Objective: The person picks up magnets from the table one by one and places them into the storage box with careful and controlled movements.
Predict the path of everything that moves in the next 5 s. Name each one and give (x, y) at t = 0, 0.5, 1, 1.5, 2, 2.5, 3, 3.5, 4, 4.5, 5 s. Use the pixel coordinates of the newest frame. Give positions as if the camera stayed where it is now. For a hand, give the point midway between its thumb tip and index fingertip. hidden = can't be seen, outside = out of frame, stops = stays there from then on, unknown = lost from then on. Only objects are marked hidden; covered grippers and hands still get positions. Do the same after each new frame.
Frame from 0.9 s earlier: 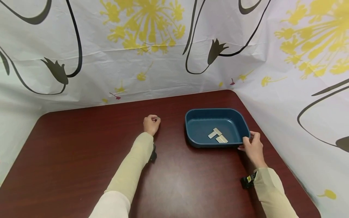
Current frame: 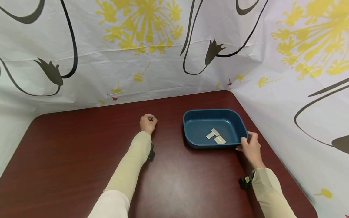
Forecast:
small rectangular silver magnet: (151, 119) (153, 118) (154, 118) (154, 121) (154, 125) (155, 130) (157, 134) (157, 135) (156, 134) (156, 132) (157, 131)
left hand: (157, 118) (157, 118) (157, 118) (158, 121) (158, 125) (159, 130) (160, 134) (160, 136) (160, 135) stops

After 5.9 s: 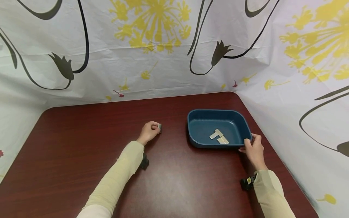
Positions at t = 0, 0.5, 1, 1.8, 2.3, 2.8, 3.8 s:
small rectangular silver magnet: (160, 127) (163, 126) (168, 126) (178, 123) (184, 123) (190, 122) (205, 122)
left hand: (163, 127) (166, 126) (170, 125) (181, 122) (187, 122) (192, 122) (207, 122)

